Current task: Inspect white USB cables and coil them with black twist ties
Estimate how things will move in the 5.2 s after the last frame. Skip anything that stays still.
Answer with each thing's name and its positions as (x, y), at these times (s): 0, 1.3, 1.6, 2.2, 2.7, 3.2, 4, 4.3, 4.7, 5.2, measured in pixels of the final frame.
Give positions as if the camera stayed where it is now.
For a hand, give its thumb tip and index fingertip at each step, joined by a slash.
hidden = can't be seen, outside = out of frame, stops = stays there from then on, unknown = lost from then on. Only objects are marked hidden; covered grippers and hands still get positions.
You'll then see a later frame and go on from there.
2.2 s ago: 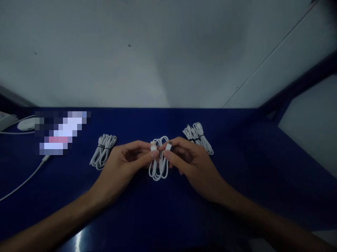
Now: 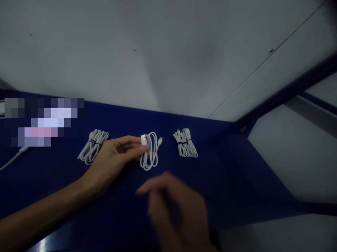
coiled white USB cable: (150, 150) (152, 151) (152, 151) (156, 159) (159, 163) stops
left hand: (150, 149)/(149, 145) (150, 144)/(151, 140) (149, 146)/(151, 140) (153, 157)/(155, 148) (154, 160)/(157, 150) (160, 162)/(161, 149) (156, 163)/(158, 149) (155, 162)/(156, 150) (155, 163)/(156, 151) (155, 165)/(157, 153)
right hand: (144, 216)/(139, 203) (158, 145)/(159, 157) (160, 145)/(160, 159) (158, 150)/(157, 164) (159, 152)/(160, 167) (159, 152)/(162, 168) (158, 152)/(163, 168) (159, 153)/(160, 167) stops

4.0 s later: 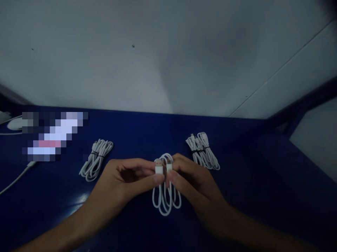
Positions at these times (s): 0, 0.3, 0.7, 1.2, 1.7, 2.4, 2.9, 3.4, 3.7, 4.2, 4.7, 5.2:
right hand: (167, 172)/(174, 193) (167, 172)/(170, 192) (167, 173)/(167, 193) (166, 173)/(167, 192) (168, 172)/(167, 190) (166, 172)/(166, 191) (167, 172)/(166, 190) (166, 174)/(166, 192) (167, 174)/(166, 192) (165, 175)/(174, 195) (164, 172)/(162, 188) (164, 172)/(165, 188)

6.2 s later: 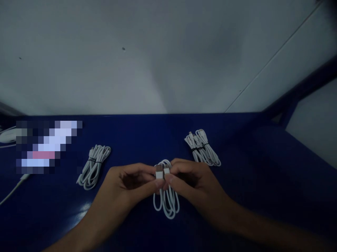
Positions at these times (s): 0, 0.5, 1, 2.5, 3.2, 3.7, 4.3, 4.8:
right hand: (163, 177)/(157, 190) (164, 178)/(159, 193) (165, 178)/(166, 196) (164, 177)/(161, 193) (165, 176)/(165, 193) (164, 177)/(164, 193) (164, 175)/(168, 194) (164, 175)/(165, 192)

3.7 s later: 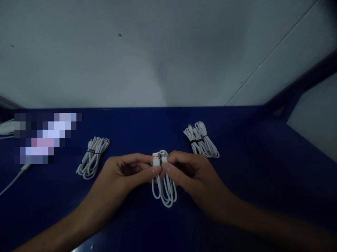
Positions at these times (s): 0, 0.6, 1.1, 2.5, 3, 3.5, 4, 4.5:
coiled white USB cable: (164, 179) (164, 179) (164, 179) (164, 180) (164, 180) (164, 181) (164, 175) (165, 169)
left hand: (161, 174)/(162, 162) (157, 175)/(161, 161) (159, 176)/(160, 163) (159, 174)/(162, 163) (160, 174)/(160, 165) (160, 175)/(160, 166) (160, 173)/(159, 163) (159, 163)/(163, 155)
right hand: (161, 166)/(161, 181) (161, 164)/(164, 182) (161, 164)/(162, 181) (162, 165)/(163, 182) (161, 165)/(164, 183) (161, 166)/(163, 183) (159, 164)/(164, 177) (166, 158)/(173, 176)

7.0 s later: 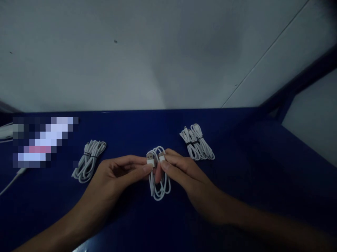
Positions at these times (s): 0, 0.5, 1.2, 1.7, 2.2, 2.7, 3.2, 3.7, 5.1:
coiled white USB cable: (158, 174) (158, 174) (159, 172) (158, 171) (153, 166) (155, 175) (157, 173) (157, 176) (152, 172)
left hand: (151, 168)/(156, 161) (153, 166)/(158, 160) (154, 168)/(157, 160) (155, 169)/(158, 160) (148, 160)/(152, 151) (149, 162)/(155, 155) (147, 162)/(154, 155) (152, 163)/(159, 159) (150, 160)/(159, 157)
right hand: (158, 160)/(158, 188) (160, 162)/(162, 186) (162, 157)/(173, 175) (164, 162)/(160, 161) (156, 159)/(153, 161) (153, 159)/(152, 168) (156, 157)/(154, 168) (155, 158)/(159, 172) (154, 161)/(156, 169)

